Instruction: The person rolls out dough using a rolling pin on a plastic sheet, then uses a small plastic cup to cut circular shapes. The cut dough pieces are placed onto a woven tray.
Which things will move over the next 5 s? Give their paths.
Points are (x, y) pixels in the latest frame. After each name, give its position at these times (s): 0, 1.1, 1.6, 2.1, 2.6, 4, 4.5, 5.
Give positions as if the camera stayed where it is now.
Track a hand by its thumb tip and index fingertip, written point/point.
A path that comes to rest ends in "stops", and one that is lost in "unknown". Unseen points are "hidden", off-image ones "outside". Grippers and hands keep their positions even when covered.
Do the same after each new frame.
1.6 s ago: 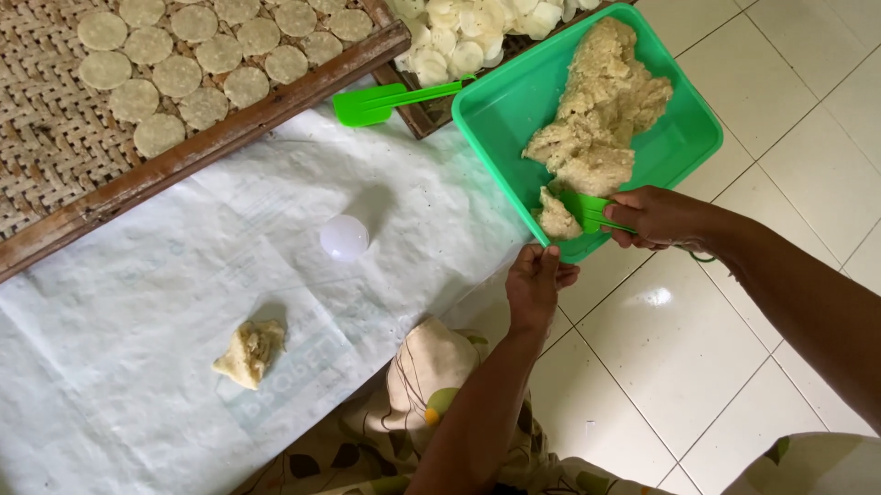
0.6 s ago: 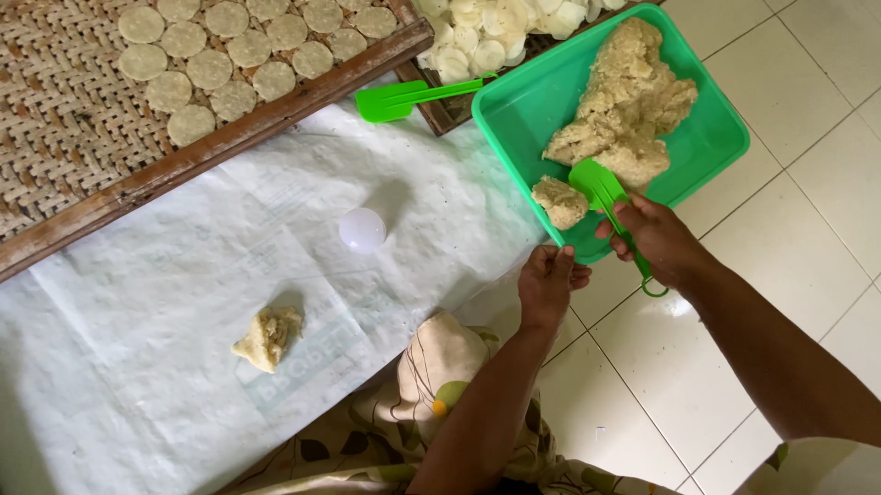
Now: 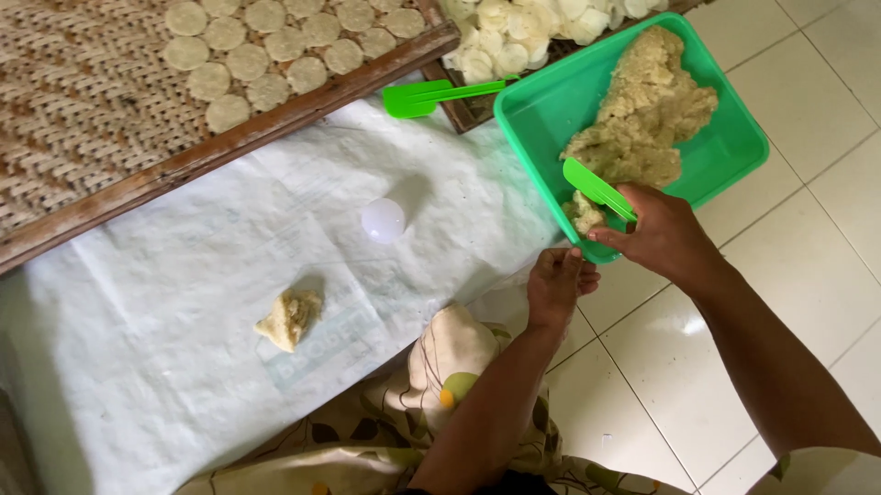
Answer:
green plastic spatula: (613, 201) (589, 166) (303, 284) (495, 165) (569, 177) stops
small chunk of dough: (584, 214) (536, 203) (295, 323) hidden hidden hidden hidden hidden
pale dough portion: (288, 319) (288, 319) (304, 346) (288, 317) (344, 341) stops
plastic-wrapped wooden rolling pin: hidden outside outside outside outside outside (22, 473) (171, 440)
left hand: (575, 251)/(576, 257) (535, 324)/(528, 303) (265, 390)/(249, 374) (299, 377)/(301, 324) (197, 437)/(185, 426) (251, 379)/(250, 347) (72, 485)/(12, 488) (195, 465)/(147, 457)
right hand: (597, 239)/(612, 209) (573, 201)/(568, 173) (290, 336)/(308, 302) (493, 196)/(484, 135) (626, 168)/(636, 140) outside (306, 300)/(305, 283) (273, 415)/(272, 402)

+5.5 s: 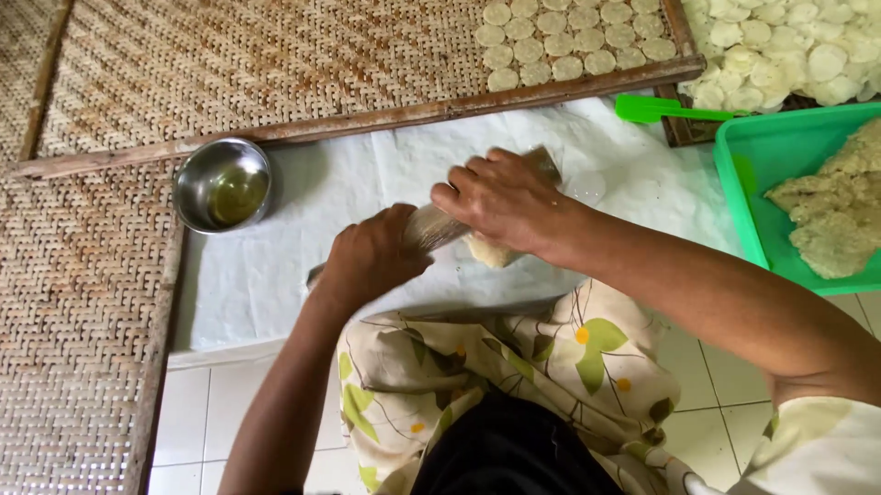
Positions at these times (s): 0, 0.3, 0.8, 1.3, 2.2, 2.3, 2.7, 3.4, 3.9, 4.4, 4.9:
pale dough portion: (490, 249) (490, 249) (490, 249) (490, 249) (475, 229) (475, 226) (475, 218) (487, 225) (487, 237) (491, 237) (490, 244)
plastic-wrapped wooden rolling pin: (431, 226) (425, 230) (389, 243) (433, 223) (455, 212) (456, 206) (453, 187) (468, 216) (470, 233) (463, 212) (460, 212)
left hand: (417, 258)/(408, 221) (414, 232)/(423, 219) (380, 271)/(376, 239) (416, 229)/(428, 204) (408, 198)/(415, 183) (405, 194)/(412, 164) (399, 179)/(408, 126) (433, 231)/(414, 209) (425, 262)/(423, 236) (462, 241)/(505, 211) (472, 266)/(489, 239)
right hand: (467, 203)/(458, 198) (505, 272)/(496, 228) (598, 192)/(592, 162) (510, 246)/(510, 207) (500, 184)/(514, 188) (500, 175)/(513, 182) (502, 147)/(507, 162) (509, 194)/(510, 155) (528, 218)/(520, 191) (536, 228)/(505, 225) (514, 232)/(504, 230)

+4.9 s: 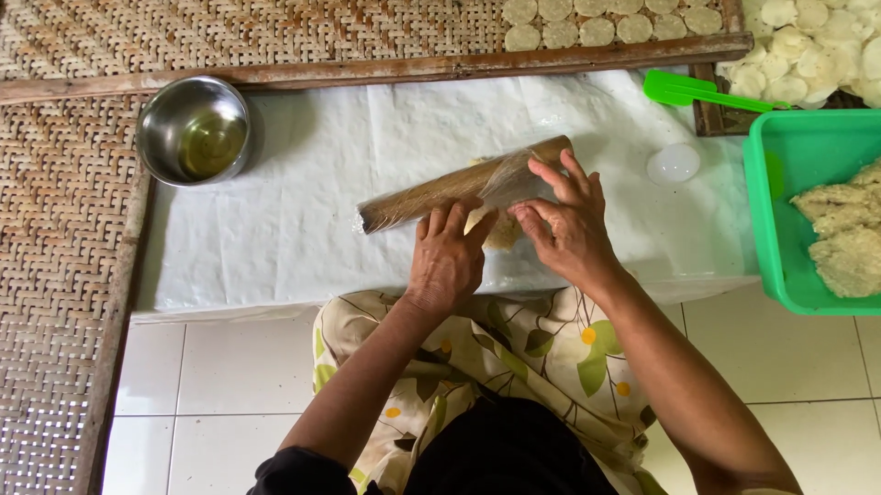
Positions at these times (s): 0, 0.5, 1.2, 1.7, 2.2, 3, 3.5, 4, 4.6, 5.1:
pale dough portion: (496, 220) (485, 225) (499, 227) (493, 212) (491, 203) (491, 196) (489, 184) (489, 204) stops
plastic-wrapped wooden rolling pin: (465, 184) (467, 188) (476, 198) (479, 218) (475, 210) (474, 163) (477, 186) (478, 208) (480, 217) (472, 226)
left hand: (474, 244)/(495, 217) (460, 270)/(483, 230) (467, 238)/(456, 168) (458, 233)/(457, 187) (465, 223)/(453, 180) (418, 131)/(448, 69) (453, 175)/(434, 151) (435, 147)/(429, 93) (425, 180)/(428, 117) (435, 202)/(430, 149)
right hand: (522, 212)/(512, 208) (536, 249)/(501, 231) (550, 203)/(519, 156) (550, 237)/(542, 194) (524, 188)/(534, 187) (523, 104)/(525, 114) (529, 158)/(537, 122) (510, 141)/(517, 113) (509, 156)/(511, 146) (512, 177)/(513, 154)

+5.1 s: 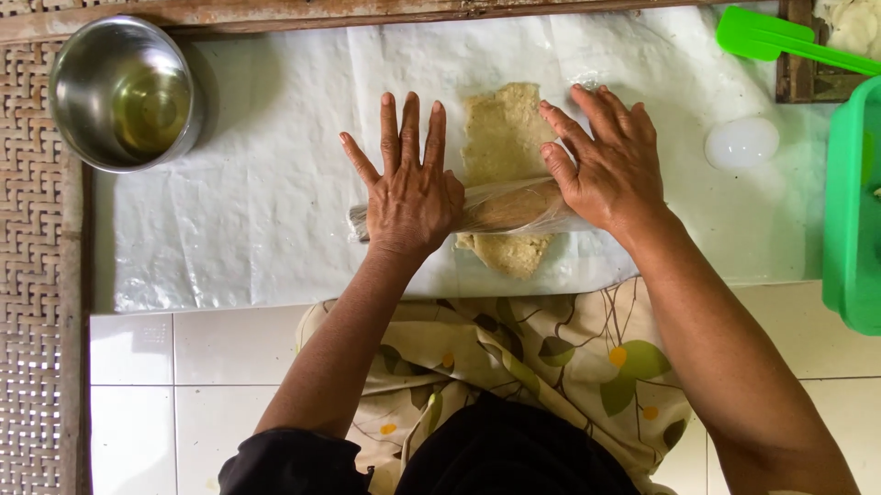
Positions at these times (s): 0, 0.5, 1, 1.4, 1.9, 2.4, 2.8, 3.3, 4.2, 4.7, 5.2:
pale dough portion: (505, 180) (507, 187) (506, 198) (504, 190) (524, 198) (514, 213) (514, 213) (506, 194) (508, 212) (513, 229) (510, 248)
plastic-wrapped wooden rolling pin: (490, 209) (484, 220) (481, 157) (478, 168) (502, 219) (444, 174) (387, 145) (324, 144) (334, 170) (337, 186) (367, 199)
left hand: (443, 179)/(435, 105) (447, 207)/(424, 150) (427, 107)/(428, 14) (456, 135)/(420, 63) (470, 248)/(474, 203) (492, 183)/(524, 173) (383, 163)/(377, 108) (340, 172)/(310, 121) (351, 195)/(323, 153) (354, 210)/(326, 167) (382, 224)/(359, 181)
right hand: (548, 146)/(549, 107) (552, 190)/(558, 142) (520, 93)/(517, 34) (513, 135)/(532, 63) (592, 239)/(571, 187) (591, 245)/(603, 164) (545, 139)/(568, 19) (503, 113)/(493, 93) (500, 129)/(495, 110) (514, 167)/(505, 149) (520, 255)/(514, 248)

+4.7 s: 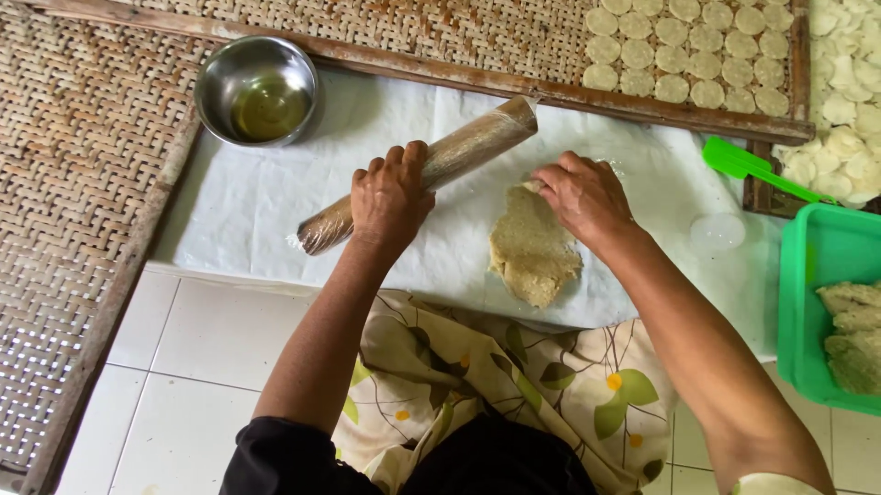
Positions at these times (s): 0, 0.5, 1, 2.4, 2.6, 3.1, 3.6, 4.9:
pale dough portion: (534, 245) (530, 260) (534, 258) (532, 231) (536, 220) (541, 217) (545, 207) (526, 238)
plastic-wrapped wooden rolling pin: (417, 175) (433, 192) (499, 233) (522, 176) (523, 165) (528, 182) (526, 207) (473, 142)
left hand: (422, 198)/(416, 157) (437, 216)/(434, 175) (500, 256)/(517, 216) (489, 147)/(520, 98) (492, 121)/(522, 79) (518, 159)/(509, 118) (507, 227)/(511, 175) (437, 183)/(442, 135)
right hand: (545, 194)/(540, 180) (540, 260)/(537, 253) (564, 265)/(568, 222) (583, 145)/(585, 169) (585, 120)/(587, 141) (587, 154)/(583, 145) (580, 214)/(596, 172) (537, 240)/(532, 224)

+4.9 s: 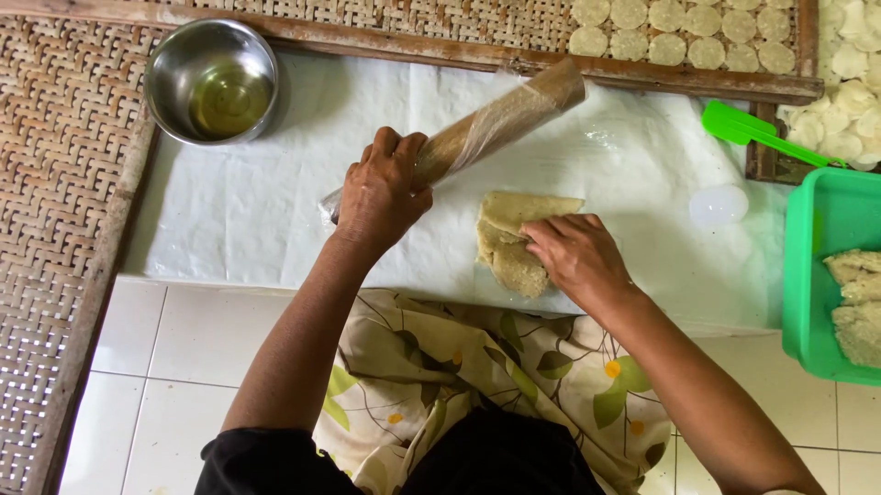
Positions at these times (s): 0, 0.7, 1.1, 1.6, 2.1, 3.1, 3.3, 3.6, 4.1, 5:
pale dough portion: (522, 241) (544, 223) (541, 221) (538, 206) (533, 210) (543, 205) (538, 203) (537, 194) (541, 182) (552, 187)
plastic-wrapped wooden rolling pin: (454, 146) (537, 217) (542, 205) (541, 162) (536, 178) (542, 209) (543, 183) (543, 144) (549, 117) (550, 217)
left hand: (418, 194)/(419, 140) (518, 236)/(516, 181) (507, 193)/(510, 147) (475, 133)/(508, 65) (487, 154)/(482, 102) (495, 204)/(475, 158) (492, 162)/(476, 112) (477, 113)/(481, 47) (486, 71)/(491, 13) (511, 216)/(498, 178)
right hand: (532, 246)/(526, 229) (571, 239)/(586, 196) (582, 187)/(571, 158) (586, 113)/(580, 112) (572, 152)/(572, 131) (574, 218)/(598, 169) (583, 162)/(592, 126) (587, 87)/(582, 68) (591, 57)/(591, 24) (577, 245)/(598, 199)

